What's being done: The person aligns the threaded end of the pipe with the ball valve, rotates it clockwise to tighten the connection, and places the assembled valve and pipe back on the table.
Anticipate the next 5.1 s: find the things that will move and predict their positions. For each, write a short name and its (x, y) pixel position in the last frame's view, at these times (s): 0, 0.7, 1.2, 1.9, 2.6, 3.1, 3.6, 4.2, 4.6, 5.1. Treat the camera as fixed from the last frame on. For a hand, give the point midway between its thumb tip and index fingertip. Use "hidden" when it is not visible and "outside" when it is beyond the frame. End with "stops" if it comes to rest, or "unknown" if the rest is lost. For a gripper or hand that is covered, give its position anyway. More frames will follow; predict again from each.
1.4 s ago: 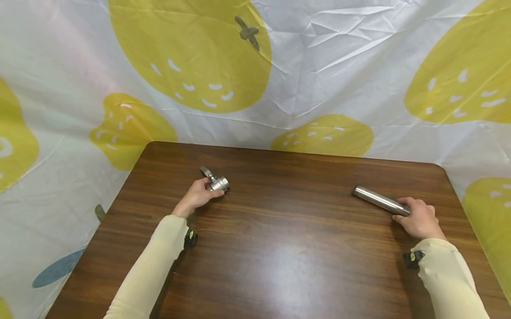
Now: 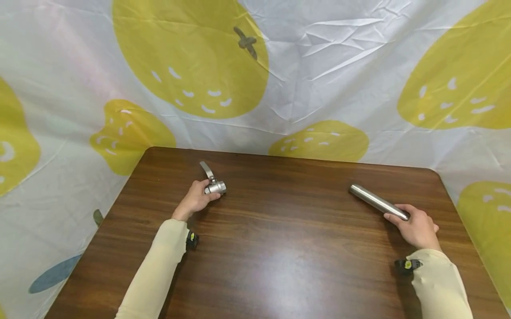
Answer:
steel ball valve with lever handle: (216, 188) (208, 184) (200, 178) (200, 170) (216, 172) (227, 174) (240, 179) (245, 180) (252, 182) (256, 184)
threaded steel pipe: (379, 203) (381, 201) (394, 194) (406, 176) (390, 168) (372, 172) (363, 176) (347, 181) (336, 185) (325, 189)
left hand: (222, 188) (217, 184) (210, 176) (208, 169) (221, 172) (232, 173) (244, 177) (247, 177) (254, 180) (258, 183)
right hand: (385, 207) (387, 204) (398, 200) (409, 186) (396, 180) (382, 182) (373, 184) (360, 188) (351, 190) (340, 193)

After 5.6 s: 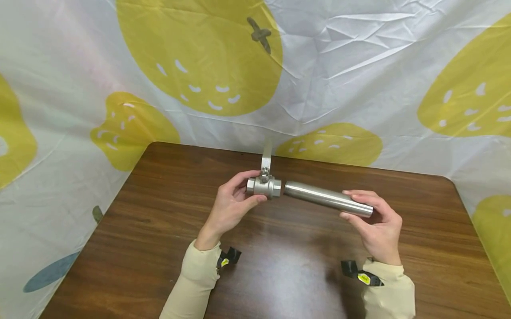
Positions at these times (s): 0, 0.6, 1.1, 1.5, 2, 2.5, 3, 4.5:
threaded steel pipe: (328, 199) (325, 201) (325, 201) (325, 202) (325, 202) (324, 202) (323, 203) (316, 203)

